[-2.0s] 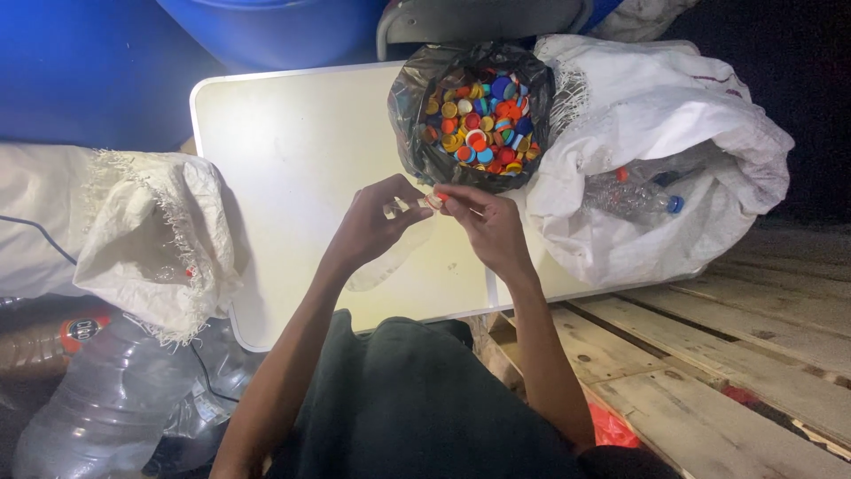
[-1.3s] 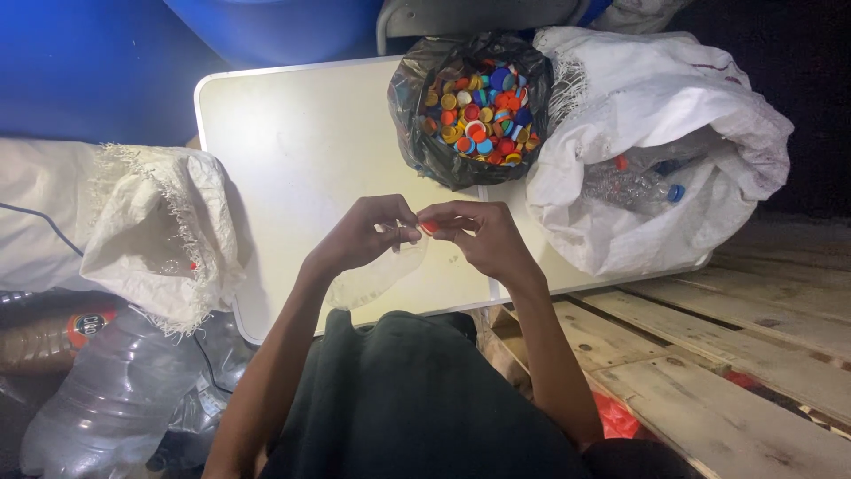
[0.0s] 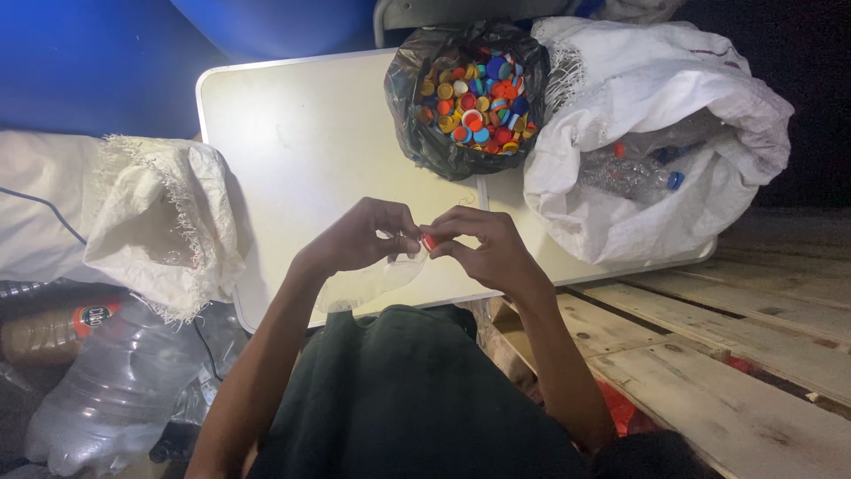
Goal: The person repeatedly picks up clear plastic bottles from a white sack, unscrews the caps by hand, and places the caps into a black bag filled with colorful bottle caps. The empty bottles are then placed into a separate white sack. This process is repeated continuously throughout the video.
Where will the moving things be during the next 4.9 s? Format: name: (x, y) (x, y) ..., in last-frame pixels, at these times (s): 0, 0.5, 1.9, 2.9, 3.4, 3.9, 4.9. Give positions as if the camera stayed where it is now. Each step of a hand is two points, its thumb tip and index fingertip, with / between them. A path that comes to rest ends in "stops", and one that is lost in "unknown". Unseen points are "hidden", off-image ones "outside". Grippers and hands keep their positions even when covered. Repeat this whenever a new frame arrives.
clear plastic bottle: (372, 279) (377, 280) (356, 242) (358, 230) (358, 227) (357, 226) (374, 216)
left hand: (419, 246)/(418, 244) (422, 243)/(417, 239) (393, 195)/(386, 200) (402, 189)/(394, 189) (398, 185)/(395, 184) (399, 186)/(391, 182) (410, 169)/(401, 166)
right hand: (431, 253)/(424, 234) (437, 253)/(433, 236) (430, 123)/(428, 100) (417, 193)/(411, 169) (450, 115)/(456, 114) (443, 112)/(454, 100) (447, 134)/(454, 121)

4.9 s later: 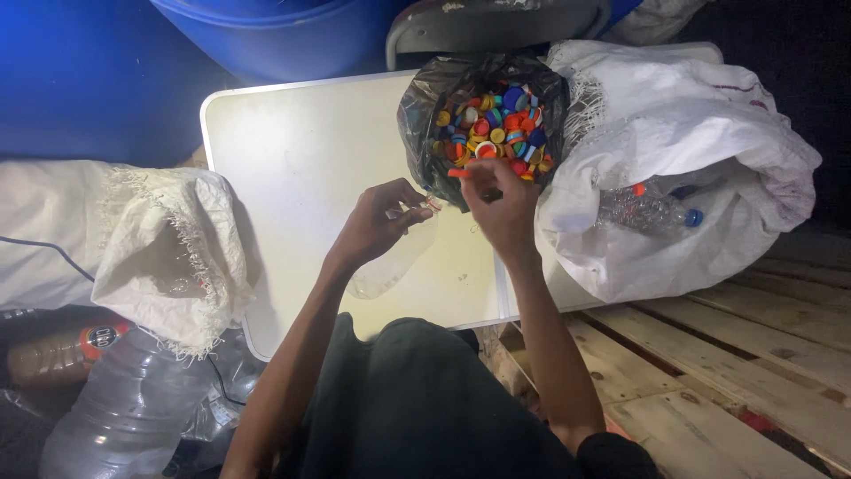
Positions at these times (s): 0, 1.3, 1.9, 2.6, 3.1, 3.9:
clear plastic bottle: (392, 255) (391, 282) (392, 281) (380, 277) (387, 269) (391, 269)
red bottle cap: (457, 173) (445, 231) (445, 237) (463, 161) hidden hidden
left hand: (429, 211)/(420, 206) (436, 241)/(429, 237) (438, 250)/(426, 237) (421, 241)/(417, 238) (430, 231)/(423, 227) (433, 232)/(423, 229)
right hand: (466, 175)/(473, 163) (445, 246)/(444, 225) (442, 250)/(445, 232) (458, 173)/(468, 159) (480, 166)/(488, 155) (488, 170)/(494, 168)

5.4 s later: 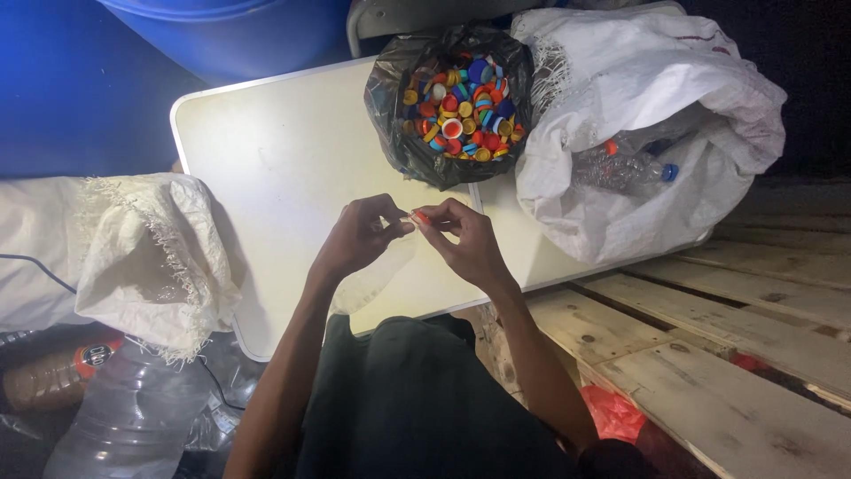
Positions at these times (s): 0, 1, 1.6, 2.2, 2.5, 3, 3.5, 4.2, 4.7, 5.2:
clear plastic bottle: (370, 270) (375, 282) (378, 299) (395, 292) (393, 281) (448, 257) (514, 216) (642, 141) hidden hidden
red bottle cap: (422, 217) (432, 246) (448, 273) (464, 245) (473, 230) (487, 206) (552, 171) (686, 116) hidden hidden
left hand: (413, 225)/(398, 225) (421, 259)/(411, 252) (440, 281)/(437, 274) (454, 287)/(460, 285) (451, 294)/(443, 302) (485, 227)/(475, 212) (525, 196)/(511, 177) (597, 139)/(583, 83) (576, 89)/(603, 76) (584, 152)/(611, 102)
right hand: (422, 225)/(422, 219) (424, 259)/(429, 247) (452, 252)/(457, 273) (466, 267)/(461, 293) (459, 282)/(463, 299) (490, 243)/(477, 244) (511, 250)/(506, 236) (685, 160)/(687, 156) (662, 146)/(676, 136) (655, 139)/(696, 125)

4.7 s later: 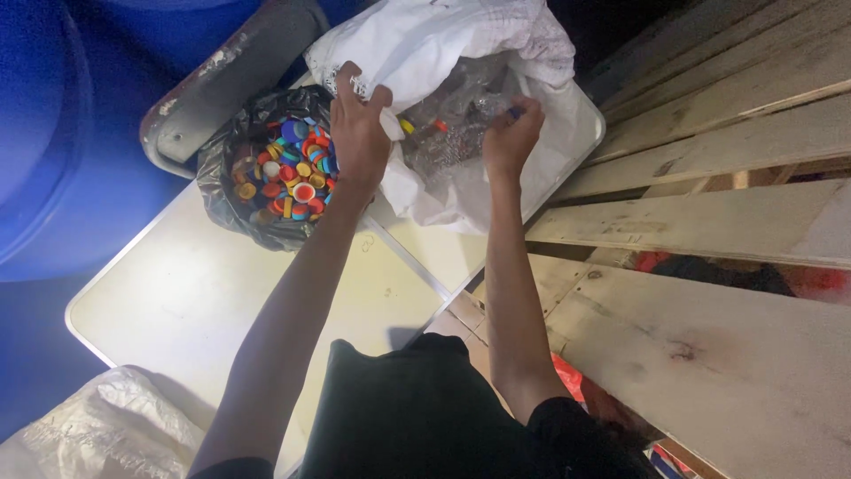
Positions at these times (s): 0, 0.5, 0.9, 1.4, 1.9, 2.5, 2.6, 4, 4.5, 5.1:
small clear bottle with yellow neck ring: hidden hidden hidden hidden hidden hidden hidden hidden (102, 442) (99, 423)
left hand: (375, 110)/(389, 89) (408, 167)/(396, 116) (365, 226)/(359, 205) (258, 351)/(239, 327) (140, 469)/(93, 462) (170, 441)/(165, 426) (176, 435)/(189, 430) (143, 411)/(132, 410) (109, 475)/(112, 468) (123, 446)/(90, 419)
right hand: (507, 115)/(515, 100) (492, 114)/(523, 84) (495, 138)/(522, 118) (271, 310)/(262, 301) (133, 456)/(113, 460) (130, 420)/(121, 411) (145, 406)/(137, 399) (169, 410)/(160, 394) (79, 457)/(110, 414) (105, 443)/(113, 407)

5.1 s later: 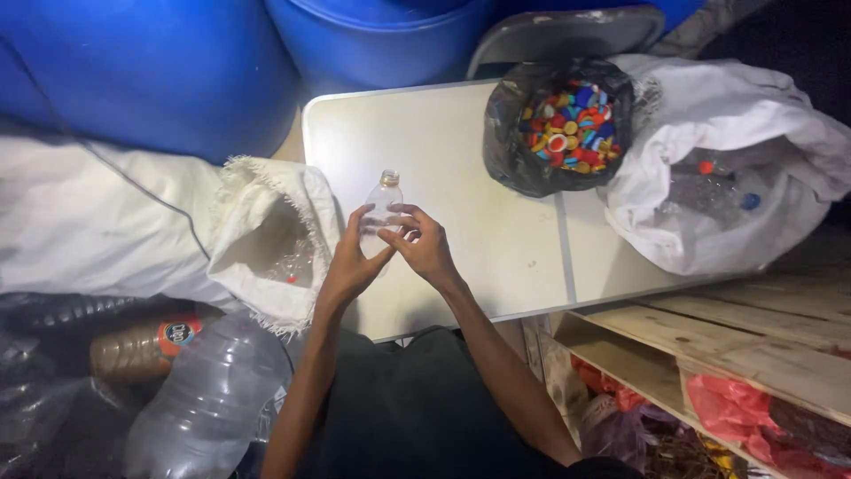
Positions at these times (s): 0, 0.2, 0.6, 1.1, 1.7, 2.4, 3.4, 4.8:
small clear bottle with yellow neck ring: (382, 216) (432, 204) (493, 178) (530, 154) (544, 144) (564, 141) (534, 176) (531, 204)
yellow bottle cap: hidden hidden hidden hidden hidden hidden (575, 151) (584, 201)
left hand: (393, 244)/(373, 208) (446, 232)/(421, 193) (504, 202)/(471, 179) (531, 181)/(512, 147) (542, 170)/(524, 135) (558, 170)/(545, 130) (530, 201)/(517, 160) (506, 232)/(521, 179)
right hand: (382, 233)/(390, 210) (428, 222)/(434, 204) (509, 202)/(503, 189) (578, 172)/(577, 161) (610, 149)/(621, 129) (608, 145)/(618, 132) (569, 165)/(569, 142) (570, 208)/(576, 207)

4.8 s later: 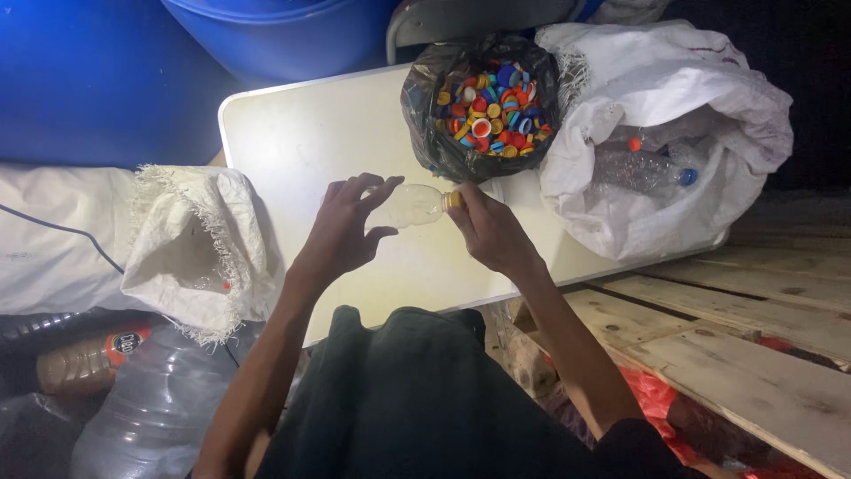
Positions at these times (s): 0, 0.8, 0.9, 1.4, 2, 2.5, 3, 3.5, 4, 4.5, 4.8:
small clear bottle with yellow neck ring: (404, 208) (401, 225) (401, 228) (415, 221) (503, 195) (651, 171) (676, 130) (700, 129) hidden hidden hidden
yellow bottle cap: (455, 200) (451, 222) (450, 228) (457, 200) (531, 151) (699, 143) (712, 114) (726, 85) hidden hidden hidden
left hand: (393, 236)/(399, 180) (389, 253)/(400, 198) (389, 251)/(403, 202) (409, 248)/(410, 193) (502, 213)/(488, 177) (574, 190)/(573, 177) (653, 91)/(664, 50) (694, 51)/(696, 46) (698, 58)/(700, 55) (626, 112)/(621, 87) (494, 183)/(485, 147)
right hand: (450, 207)/(461, 203) (454, 228)/(459, 231) (453, 231)/(460, 234) (467, 206)/(458, 225) (488, 237)/(486, 214) (626, 195)/(637, 190) (697, 137)/(690, 139) (722, 165)/(710, 166) (651, 87)/(655, 88) (608, 150)/(606, 140) (502, 165)/(495, 131)

